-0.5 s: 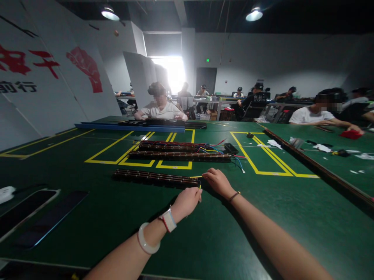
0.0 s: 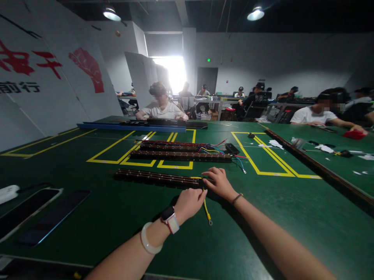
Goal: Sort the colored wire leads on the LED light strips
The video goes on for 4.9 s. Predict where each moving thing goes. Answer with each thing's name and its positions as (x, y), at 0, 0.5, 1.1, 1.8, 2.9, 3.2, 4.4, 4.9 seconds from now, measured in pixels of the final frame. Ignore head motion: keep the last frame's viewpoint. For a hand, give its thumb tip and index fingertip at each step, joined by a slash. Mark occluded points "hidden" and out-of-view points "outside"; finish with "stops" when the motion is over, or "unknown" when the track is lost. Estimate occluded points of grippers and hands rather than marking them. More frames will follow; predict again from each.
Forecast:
left hand: (208, 192)/(204, 202) (208, 189)/(210, 196) (205, 188)/(212, 196) (206, 190)/(210, 197) (202, 190)/(199, 197) (202, 191)/(198, 197) (210, 192)/(205, 205) (206, 189)/(210, 194)
right hand: (204, 180)/(202, 175) (207, 186)/(206, 186) (205, 191)/(205, 192) (207, 181)/(203, 182) (205, 178)/(202, 176) (206, 176)/(201, 173) (204, 188)/(202, 182) (204, 183)/(204, 184)

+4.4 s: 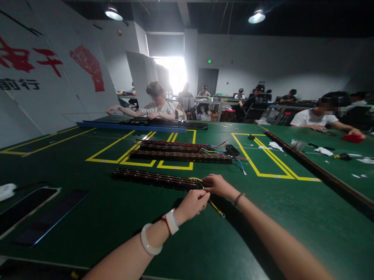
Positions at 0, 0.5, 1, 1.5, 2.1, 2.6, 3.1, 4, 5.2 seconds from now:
left hand: (210, 193)/(205, 207) (206, 190)/(210, 195) (202, 187)/(209, 193) (203, 189)/(208, 195) (201, 186)/(202, 198) (201, 190)/(196, 196) (208, 193)/(207, 202) (207, 191)/(209, 201) (201, 184)/(206, 191)
right hand: (203, 189)/(202, 183) (204, 185)/(204, 185) (205, 188)/(202, 191) (204, 183)/(198, 178) (204, 180)/(201, 176) (204, 180)/(201, 175) (202, 189)/(199, 179) (204, 187)/(204, 187) (201, 192)/(204, 192)

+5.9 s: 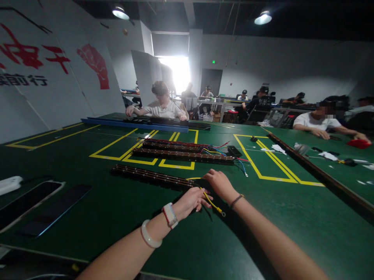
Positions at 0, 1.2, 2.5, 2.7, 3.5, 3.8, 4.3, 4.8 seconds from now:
left hand: (205, 189)/(208, 193) (202, 187)/(202, 197) (211, 192)/(208, 205) (210, 192)/(211, 200) (202, 183)/(207, 193) stops
right hand: (209, 180)/(205, 179) (211, 175)/(208, 174) (205, 187)/(205, 185) (206, 186)/(207, 187) (202, 192)/(204, 194) (203, 187)/(203, 188) (207, 185)/(205, 189) (206, 184)/(201, 181)

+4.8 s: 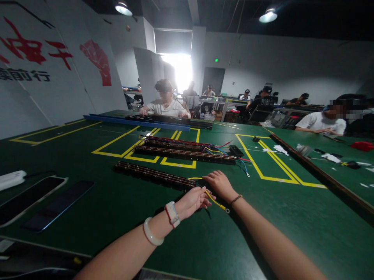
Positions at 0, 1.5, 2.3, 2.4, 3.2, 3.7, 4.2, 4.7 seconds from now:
left hand: (206, 188)/(210, 192) (203, 189)/(199, 196) (211, 192)/(206, 203) (211, 191)/(207, 203) (204, 180)/(209, 189) (205, 183)/(208, 189) stops
right hand: (207, 183)/(203, 180) (207, 180)/(203, 178) (203, 188)/(201, 181) (204, 186)/(204, 182) (204, 190)/(202, 188) (204, 187)/(206, 188) (205, 188)/(204, 184) (207, 179)/(203, 179)

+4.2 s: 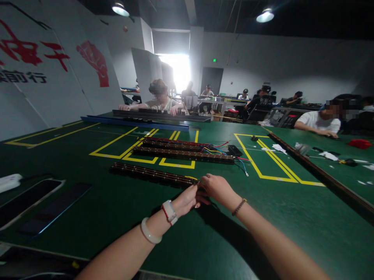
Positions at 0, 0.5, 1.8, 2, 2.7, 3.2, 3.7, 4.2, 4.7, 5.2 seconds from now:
left hand: (203, 182)/(206, 188) (203, 185)/(206, 190) (203, 188)/(200, 197) (203, 190)/(198, 196) (215, 196)/(209, 206) (214, 194)/(208, 206) (206, 183)/(212, 196) (205, 183)/(207, 190) (207, 184)/(209, 190) (208, 184)/(207, 191)
right hand: (204, 188)/(203, 184) (206, 179)/(201, 179) (205, 179)/(202, 176) (204, 179)/(202, 177) (205, 180)/(201, 178) (202, 191)/(201, 179) (207, 185)/(204, 186) (206, 191)/(204, 188) (211, 185)/(206, 182) (208, 181)/(203, 179)

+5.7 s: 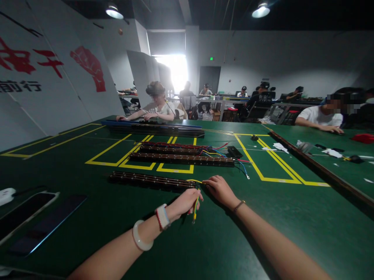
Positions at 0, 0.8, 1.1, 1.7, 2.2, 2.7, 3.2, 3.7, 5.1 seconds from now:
left hand: (202, 189)/(203, 199) (204, 199)/(197, 207) (205, 202)/(199, 208) (203, 206)/(199, 205) (204, 206)/(201, 204) (204, 205)/(200, 207) (202, 205)/(199, 207) (203, 204)/(198, 208) (202, 204)/(198, 210)
right hand: (207, 186)/(203, 183) (207, 186)/(203, 184) (206, 187)/(203, 182) (201, 198)/(199, 181) (202, 197)/(201, 181) (203, 195)/(202, 182) (203, 192)/(204, 188) (204, 189)/(204, 188) (204, 189)/(203, 185)

